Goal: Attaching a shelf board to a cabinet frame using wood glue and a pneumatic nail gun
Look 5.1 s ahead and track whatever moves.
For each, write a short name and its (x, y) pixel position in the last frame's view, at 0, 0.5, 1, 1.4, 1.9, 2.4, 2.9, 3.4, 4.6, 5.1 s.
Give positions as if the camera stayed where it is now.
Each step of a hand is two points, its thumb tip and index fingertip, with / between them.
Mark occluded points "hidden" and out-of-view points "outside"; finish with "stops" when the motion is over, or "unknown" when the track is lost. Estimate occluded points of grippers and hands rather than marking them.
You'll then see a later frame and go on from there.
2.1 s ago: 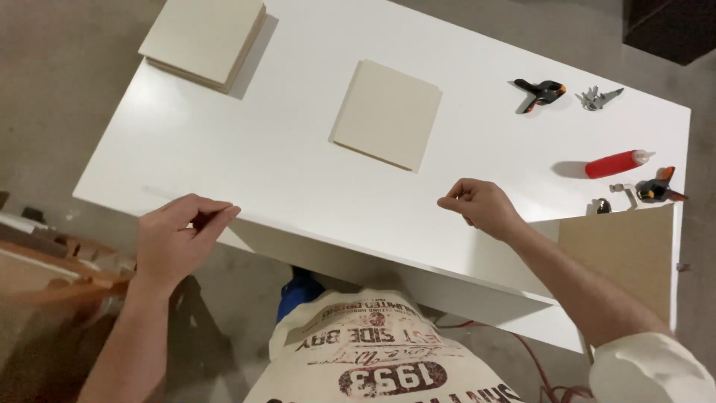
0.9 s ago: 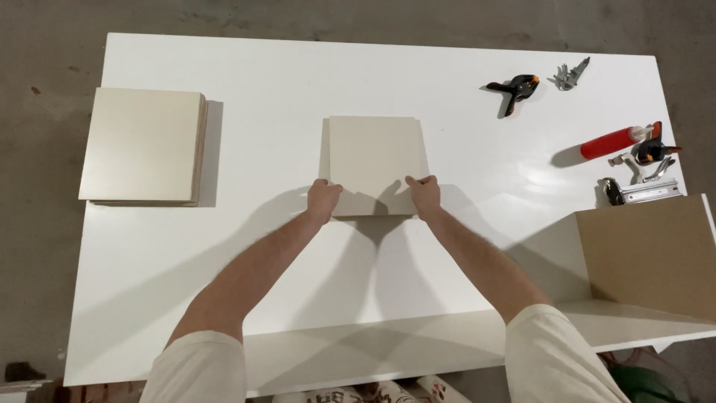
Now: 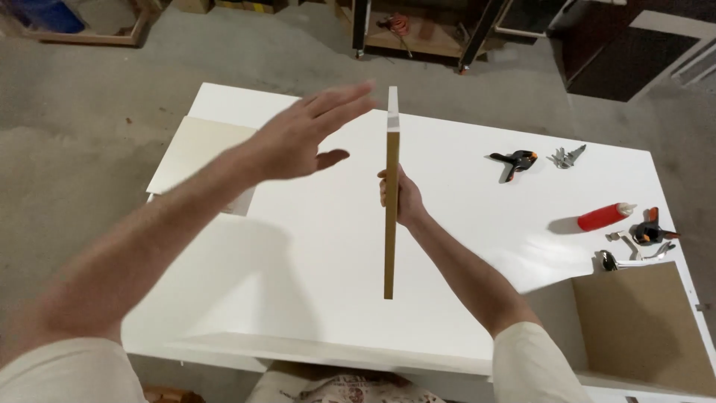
square cream shelf board: (392, 190) (322, 212) (235, 223) (212, 234) (191, 256) (201, 261) (194, 257) (199, 254) hidden hidden
left hand: (344, 150)/(375, 98) (295, 175)/(296, 186) (223, 194)/(219, 206) (209, 225)/(196, 235) (187, 258)/(182, 265) (200, 268)/(199, 272) (180, 333)/(198, 309) (183, 333)/(202, 310) unknown
right hand: (399, 167)/(379, 175) (329, 167)/(314, 157) (244, 362)/(246, 350) (165, 359)/(170, 348) (169, 346)/(177, 336) (172, 339)/(174, 332) (167, 339)/(159, 330) (163, 338)/(158, 332) (569, 402)/(571, 402) (587, 329)/(587, 325)

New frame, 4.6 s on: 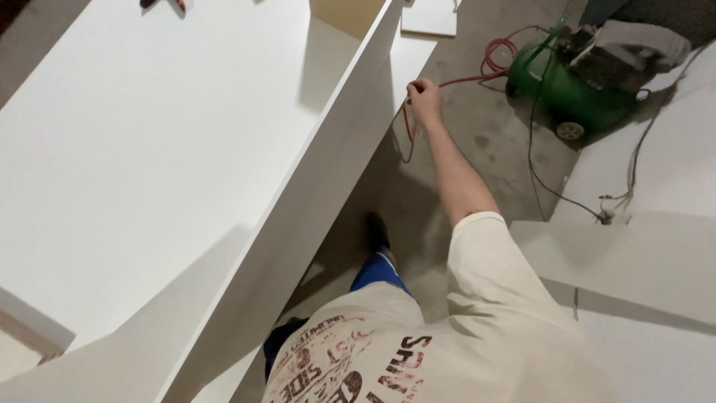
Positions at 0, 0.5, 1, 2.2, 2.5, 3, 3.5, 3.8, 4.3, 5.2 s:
white L-shaped cabinet frame: (308, 190) (308, 190) (287, 165) (199, 368) stops
right hand: (408, 86)/(409, 84) (372, 30)/(370, 28) (354, 24)/(355, 29) (222, 392)/(219, 383) outside/(214, 396) (229, 402)/(215, 384) outside/(208, 389) outside outside (215, 401)/(203, 400)

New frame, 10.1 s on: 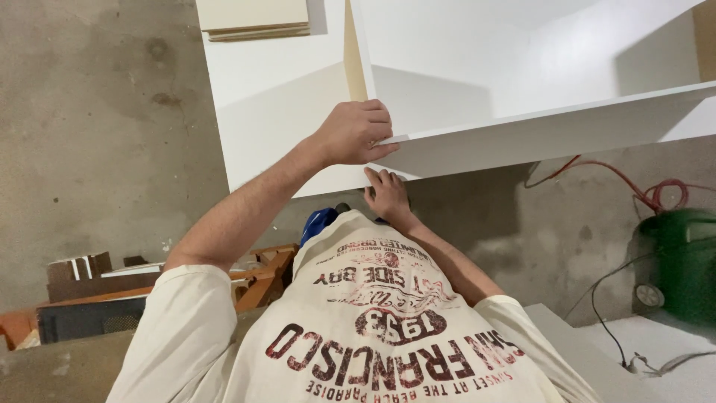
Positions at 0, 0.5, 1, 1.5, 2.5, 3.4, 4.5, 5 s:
square cream shelf board: (359, 67) (358, 67) (359, 66) (361, 61) (360, 69) (237, 185) outside outside
left hand: (395, 146)/(382, 142) (395, 147)/(385, 143) (395, 147)/(382, 143) (388, 155)/(390, 132) (363, 127)/(382, 106) (253, 190)/(249, 195) (705, 209)/(713, 201) outside
right hand: (366, 188)/(364, 167) (366, 189)/(364, 165) (366, 189)/(363, 162) (376, 187)/(372, 181) (404, 146)/(404, 134) (444, 214)/(443, 213) outside outside

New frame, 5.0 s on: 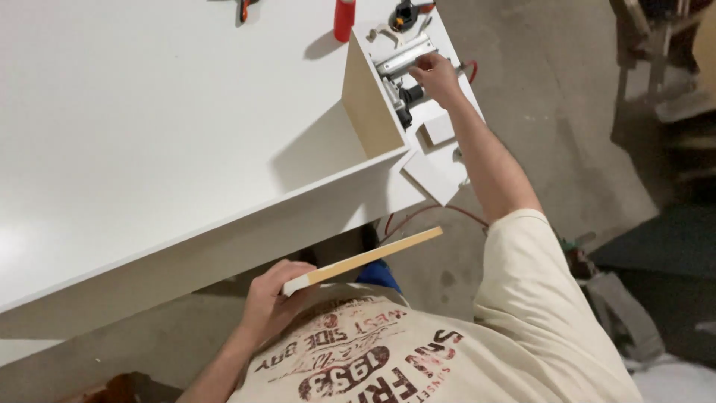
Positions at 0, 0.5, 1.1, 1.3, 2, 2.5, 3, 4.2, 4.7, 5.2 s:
square cream shelf board: (358, 262) (396, 236) (383, 248) (386, 278) (400, 322) (408, 334) (413, 350) (425, 348) (421, 345) (414, 357)
red glue bottle: (345, 19) (344, 17) (497, 83) (664, 156) (599, 327) (526, 385) (547, 387) outside (585, 384) (533, 369)
left hand: (317, 289)/(318, 270) (379, 270)/(366, 261) (359, 291)/(350, 279) (352, 315)/(346, 308) (365, 349)/(360, 346) (383, 355)/(380, 352) (401, 361)/(399, 355) (407, 363)/(405, 356) stops
right hand: (408, 69)/(413, 64) (339, 29)/(346, 4) (498, 97)/(511, 80) (675, 192)/(695, 159) (523, 342)/(532, 282) (532, 394)/(554, 329) outside/(538, 343) outside/(626, 381) (574, 401)/(596, 345) (534, 385)/(539, 328)

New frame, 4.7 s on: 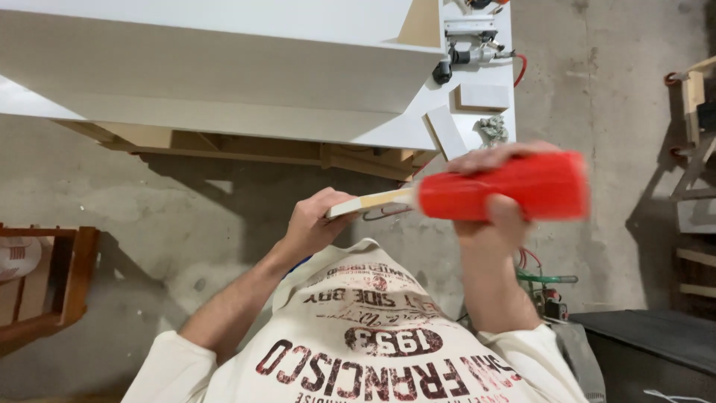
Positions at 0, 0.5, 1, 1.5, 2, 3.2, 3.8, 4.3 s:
red glue bottle: (500, 189) (463, 176) (459, 173) (457, 177) (527, 207) (463, 178) (460, 177) (465, 174)
right hand: (485, 199)/(521, 157) (458, 184)/(481, 142) (453, 179)/(475, 139) (449, 183)/(476, 144) (492, 209)/(535, 170) (455, 186)/(477, 144) (452, 185)/(474, 145) (458, 179)/(478, 144)

